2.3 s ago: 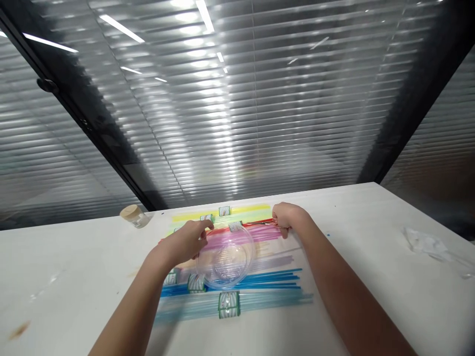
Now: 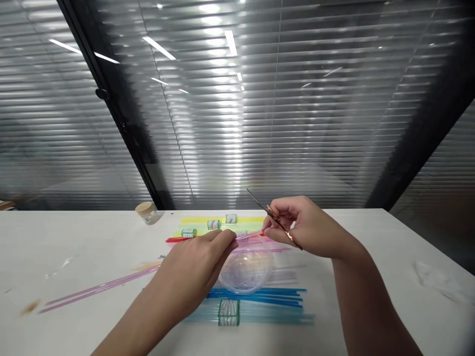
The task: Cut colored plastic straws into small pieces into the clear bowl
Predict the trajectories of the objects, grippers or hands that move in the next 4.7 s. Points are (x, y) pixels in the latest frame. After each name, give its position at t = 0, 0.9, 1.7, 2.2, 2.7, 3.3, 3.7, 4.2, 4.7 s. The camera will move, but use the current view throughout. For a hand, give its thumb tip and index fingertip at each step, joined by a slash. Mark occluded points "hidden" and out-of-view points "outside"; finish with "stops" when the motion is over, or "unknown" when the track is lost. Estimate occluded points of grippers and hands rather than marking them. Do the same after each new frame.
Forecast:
rose-gold scissors: (272, 215) (265, 203) (265, 202) (270, 209) (276, 232) (300, 249) (292, 241) (280, 251) (275, 279)
pair of long pink straws: (156, 267) (166, 279) (150, 281) (97, 297) (91, 298) (117, 285) (130, 284) (133, 298) (141, 290)
left hand: (229, 246)/(232, 252) (229, 231)/(227, 252) (220, 237)/(226, 245) (205, 237)/(205, 254) (198, 250)/(198, 270) (207, 256)/(210, 260) (223, 249)/(213, 258) (229, 245)/(222, 265) (243, 257)/(233, 279)
right hand: (266, 231)/(285, 232) (239, 214)/(245, 214) (238, 223)/(246, 220) (249, 229)/(256, 228) (277, 241)/(280, 248) (291, 259)/(312, 269) (293, 251)/(299, 250) (284, 264)/(278, 263) (279, 287)/(268, 300)

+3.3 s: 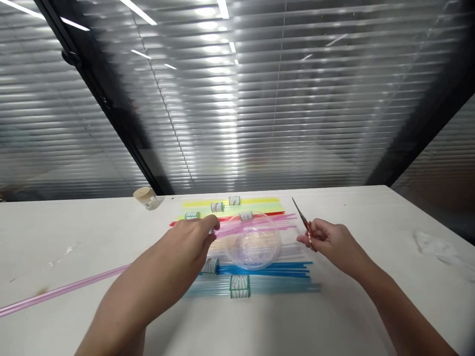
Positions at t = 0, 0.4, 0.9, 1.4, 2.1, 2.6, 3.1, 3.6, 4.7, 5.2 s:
rose-gold scissors: (307, 225) (298, 218) (288, 228) (285, 254) (277, 265) stops
pair of long pink straws: (119, 270) (134, 268) (139, 281) (147, 273) (151, 257) (157, 269) stops
left hand: (213, 236)/(216, 240) (228, 229)/(219, 238) (235, 225)/(229, 244) (252, 235)/(242, 257) (245, 242)/(240, 257) (244, 246)/(243, 258) (244, 245)/(241, 258) (247, 244)/(241, 263) (246, 245)/(239, 265) (244, 243)/(239, 260)
right hand: (298, 235)/(319, 243) (299, 227)/(305, 227) (294, 240)/(285, 239) (291, 262)/(277, 274) (285, 276)/(272, 288) (283, 270)/(275, 285) (282, 267)/(280, 285) (280, 263)/(282, 287) (279, 265)/(283, 288) (283, 263)/(285, 289)

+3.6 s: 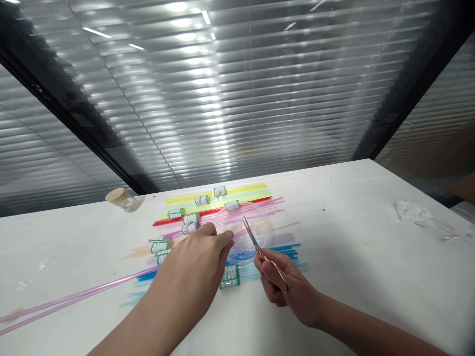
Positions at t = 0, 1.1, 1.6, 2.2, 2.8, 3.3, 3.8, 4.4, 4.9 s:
right hand: (261, 257)/(267, 277) (259, 259)/(268, 278) (263, 256)/(269, 279) (260, 257)/(265, 280) (256, 262)/(263, 281) (258, 264)/(266, 281) (262, 265)/(266, 285) (259, 266)/(264, 285) (259, 268)/(264, 287)

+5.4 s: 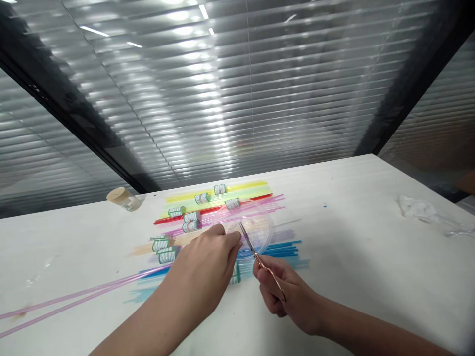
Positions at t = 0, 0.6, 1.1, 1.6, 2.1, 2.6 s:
rose-gold scissors: (257, 257) (257, 260) (258, 261) (256, 262) (255, 262) (264, 246)
pair of long pink straws: (122, 282) (122, 286) (125, 294) (125, 291) (125, 288) (133, 282)
left hand: (237, 240)/(232, 260) (236, 237)/(233, 257) (238, 247)/(237, 261) (233, 248)/(235, 262) (232, 245)/(233, 262) (252, 269)/(259, 283)
right hand: (256, 262)/(265, 282) (263, 267)/(265, 285) (264, 270)/(269, 286) (255, 271)/(264, 288) (252, 270)/(263, 287) (254, 256)/(265, 269)

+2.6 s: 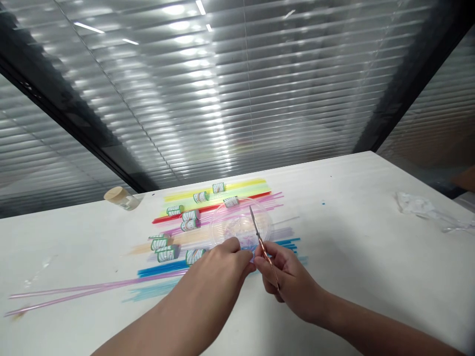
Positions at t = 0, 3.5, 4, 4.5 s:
rose-gold scissors: (262, 244) (258, 255) stops
pair of long pink straws: (130, 282) (119, 291) (119, 293) hidden
left hand: (250, 267)/(257, 280) (191, 249)/(185, 271) (204, 247)/(201, 232) unknown
right hand: (252, 254)/(263, 266) (254, 262)/(268, 280) (248, 269)/(258, 283) (249, 269)/(249, 283)

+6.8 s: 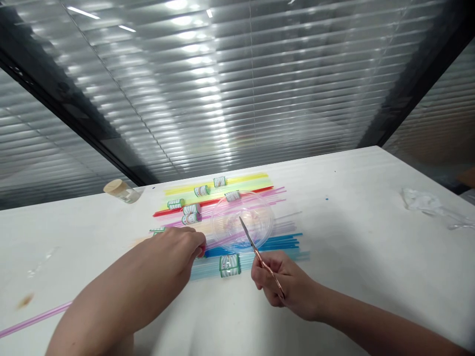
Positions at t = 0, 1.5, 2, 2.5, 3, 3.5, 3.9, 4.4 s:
right hand: (249, 268)/(266, 282) (253, 270)/(273, 282) (255, 272)/(272, 285) (255, 272)/(269, 284) (252, 271)/(269, 286) (253, 269)/(268, 286) (255, 277)/(268, 287) (246, 279)/(266, 288)

